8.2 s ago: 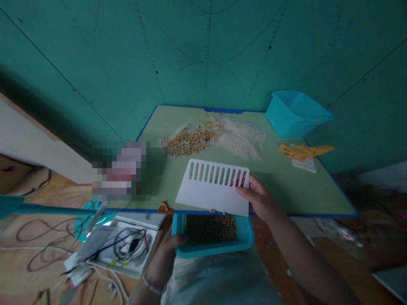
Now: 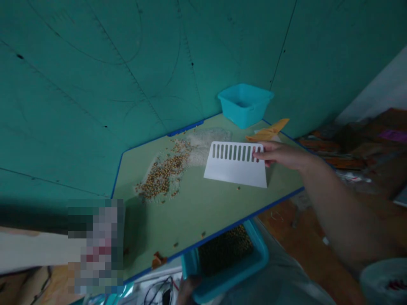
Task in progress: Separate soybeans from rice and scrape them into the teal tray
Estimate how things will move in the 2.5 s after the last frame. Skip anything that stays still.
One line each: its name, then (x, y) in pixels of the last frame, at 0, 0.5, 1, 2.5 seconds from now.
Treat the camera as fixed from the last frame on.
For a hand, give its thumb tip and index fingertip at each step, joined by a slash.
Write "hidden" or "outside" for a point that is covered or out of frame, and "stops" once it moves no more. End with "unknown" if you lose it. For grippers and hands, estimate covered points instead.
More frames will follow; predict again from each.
white slotted plastic scraper: (236, 164) (224, 194) (228, 221) (173, 165)
teal tray holding beans: (225, 256) (229, 256) (215, 270) (207, 270)
left hand: (198, 277)/(195, 284) (197, 277)/(198, 280) (189, 280)/(189, 270) (181, 288)/(182, 278)
right hand: (252, 156)/(248, 153) (239, 185)/(242, 185) (244, 208)/(243, 207) (189, 159)/(188, 153)

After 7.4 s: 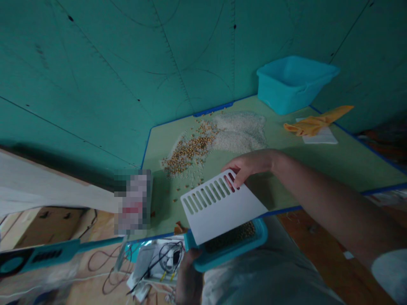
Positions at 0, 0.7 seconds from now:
white slotted plastic scraper: (221, 207) (205, 160)
right hand: (237, 188)/(230, 186) (219, 145)/(216, 142)

